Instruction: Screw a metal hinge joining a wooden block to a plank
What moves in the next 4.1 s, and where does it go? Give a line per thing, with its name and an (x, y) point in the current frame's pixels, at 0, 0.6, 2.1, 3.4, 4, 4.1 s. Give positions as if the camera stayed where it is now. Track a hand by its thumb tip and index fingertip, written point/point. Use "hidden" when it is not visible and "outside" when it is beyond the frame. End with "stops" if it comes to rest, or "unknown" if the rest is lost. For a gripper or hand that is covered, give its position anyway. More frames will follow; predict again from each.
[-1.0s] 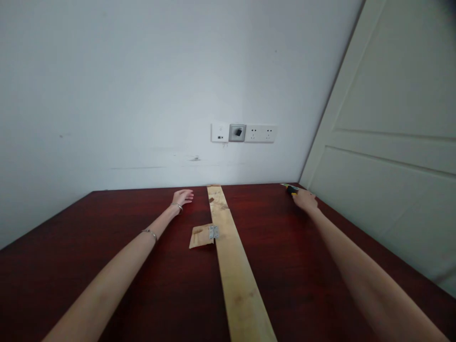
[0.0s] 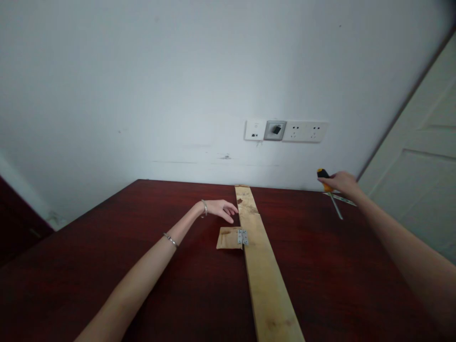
yellow and black screwdriver: (322, 199) (272, 187) (252, 203) (249, 203) (246, 199) (245, 201)
left hand: (231, 224)/(237, 214) (232, 261)/(244, 223) (228, 257)/(239, 231) stops

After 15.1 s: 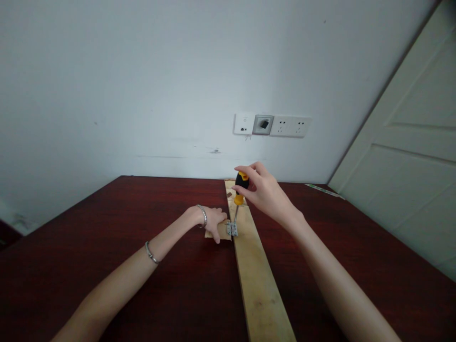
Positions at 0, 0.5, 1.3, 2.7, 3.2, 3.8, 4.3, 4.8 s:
yellow and black screwdriver: (239, 197) (240, 197) (239, 197) (242, 190) (255, 210) (250, 218) stops
left hand: (218, 245)/(226, 222) (218, 245)/(226, 222) (218, 245)/(226, 222) (219, 247)/(226, 222) (231, 228)/(233, 223) stops
right hand: (237, 187)/(235, 170) (239, 188)/(234, 166) (239, 189)/(233, 165) (246, 181)/(245, 157) (249, 194)/(247, 182) (243, 205)/(240, 194) (241, 208)/(239, 198) (241, 209)/(239, 199)

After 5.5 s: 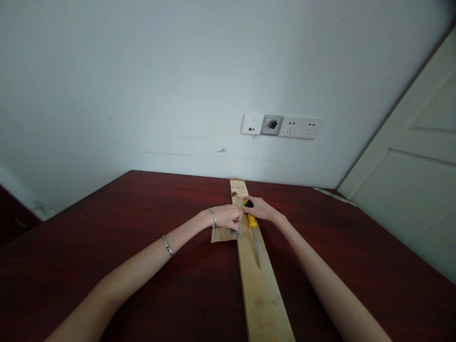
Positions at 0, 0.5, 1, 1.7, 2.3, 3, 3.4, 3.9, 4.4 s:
small metal screw: hidden hidden hidden hidden hidden hidden (238, 226) (239, 226) (232, 207)
left hand: (236, 228)/(235, 225) (236, 227)/(234, 225) (236, 225)/(233, 227) (237, 226)/(236, 226) (236, 226)/(237, 225) (236, 225)/(235, 225) (236, 222)/(238, 221) (237, 221)/(239, 220) (229, 206)/(229, 202)

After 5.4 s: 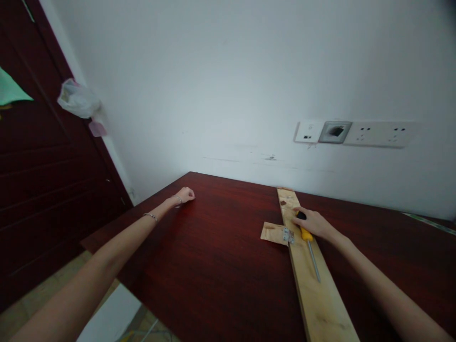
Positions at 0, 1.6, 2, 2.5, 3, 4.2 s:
yellow and black screwdriver: (306, 234) (328, 232) (323, 200) (303, 199) (294, 203) (294, 203)
long wooden plank: (306, 257) (289, 266) (289, 261) stops
small wooden block with metal hinge: (274, 234) (274, 234) (265, 226) stops
left hand: (193, 198)/(193, 200) (289, 207)/(287, 206) (274, 239)/(285, 215) (272, 242)/(279, 227) stops
right hand: (294, 218)/(293, 210) (323, 215)/(316, 206) (327, 182)/(333, 177) (305, 185)/(310, 169) (295, 191)/(299, 172) (294, 194)/(298, 172)

